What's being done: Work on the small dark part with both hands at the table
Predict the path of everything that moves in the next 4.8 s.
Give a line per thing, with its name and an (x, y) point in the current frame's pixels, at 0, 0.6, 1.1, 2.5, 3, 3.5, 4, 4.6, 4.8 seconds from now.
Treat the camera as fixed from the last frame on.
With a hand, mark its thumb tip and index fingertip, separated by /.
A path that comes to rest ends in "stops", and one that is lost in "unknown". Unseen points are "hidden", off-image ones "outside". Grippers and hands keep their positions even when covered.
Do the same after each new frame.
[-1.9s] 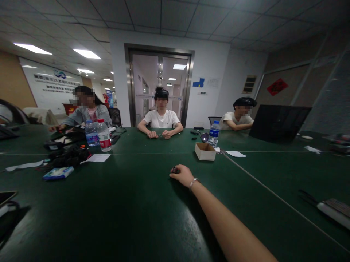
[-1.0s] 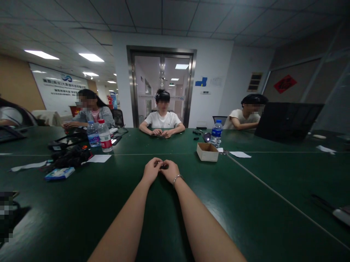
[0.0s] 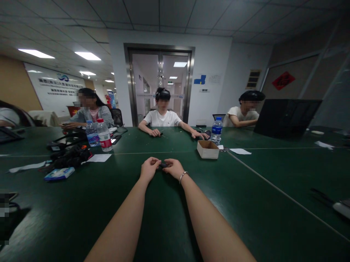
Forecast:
left hand: (160, 161)/(159, 161) (159, 159)/(159, 161) (159, 158)/(159, 162) (162, 162)/(160, 159) (161, 158)/(160, 162) (161, 159)/(160, 161) (163, 162)/(160, 156) (159, 158)/(158, 157) (160, 161)/(155, 154)
right hand: (163, 171)/(163, 161) (165, 161)/(165, 158) (164, 162)/(165, 158) (166, 158)/(167, 160) stops

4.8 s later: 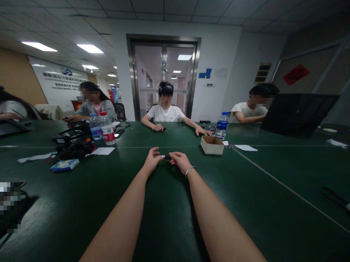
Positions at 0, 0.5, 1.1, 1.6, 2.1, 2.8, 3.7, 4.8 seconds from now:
left hand: (163, 156)/(158, 149) (163, 154)/(160, 153) (163, 153)/(162, 154) (163, 153)/(164, 154) (163, 155)/(163, 153) (165, 156)/(164, 154) (165, 156)/(164, 157) (166, 157)/(166, 154)

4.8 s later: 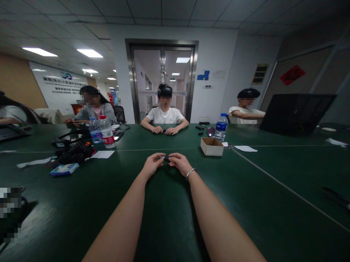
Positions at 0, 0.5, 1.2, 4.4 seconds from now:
small black USB stick: (166, 159) (166, 160) (165, 163) (161, 165)
left hand: (166, 159)/(166, 156) (165, 157)/(164, 158) (166, 158)/(163, 161) (166, 168)/(164, 167)
right hand: (168, 159)/(169, 156) (168, 160)/(169, 157) (165, 168)/(165, 160) unknown

